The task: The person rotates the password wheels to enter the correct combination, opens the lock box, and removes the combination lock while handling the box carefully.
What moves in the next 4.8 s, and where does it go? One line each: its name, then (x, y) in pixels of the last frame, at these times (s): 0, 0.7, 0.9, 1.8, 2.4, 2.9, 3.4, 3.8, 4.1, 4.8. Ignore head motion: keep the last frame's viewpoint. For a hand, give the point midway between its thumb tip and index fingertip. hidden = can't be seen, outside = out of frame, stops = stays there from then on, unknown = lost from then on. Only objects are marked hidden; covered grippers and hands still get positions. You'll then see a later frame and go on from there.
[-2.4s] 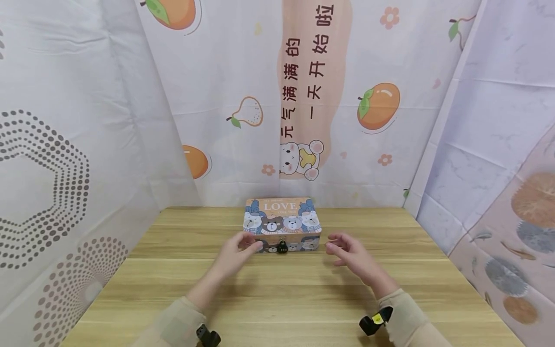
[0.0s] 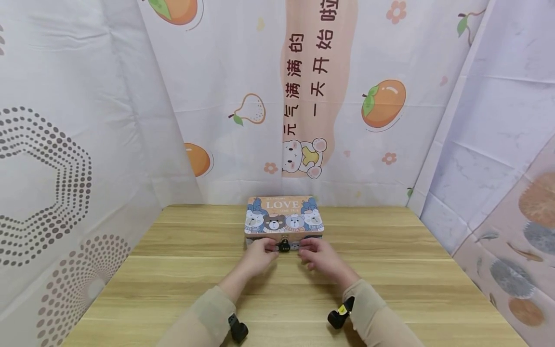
right hand: (298, 249) (295, 251) (296, 252) (291, 253) (289, 252) stops

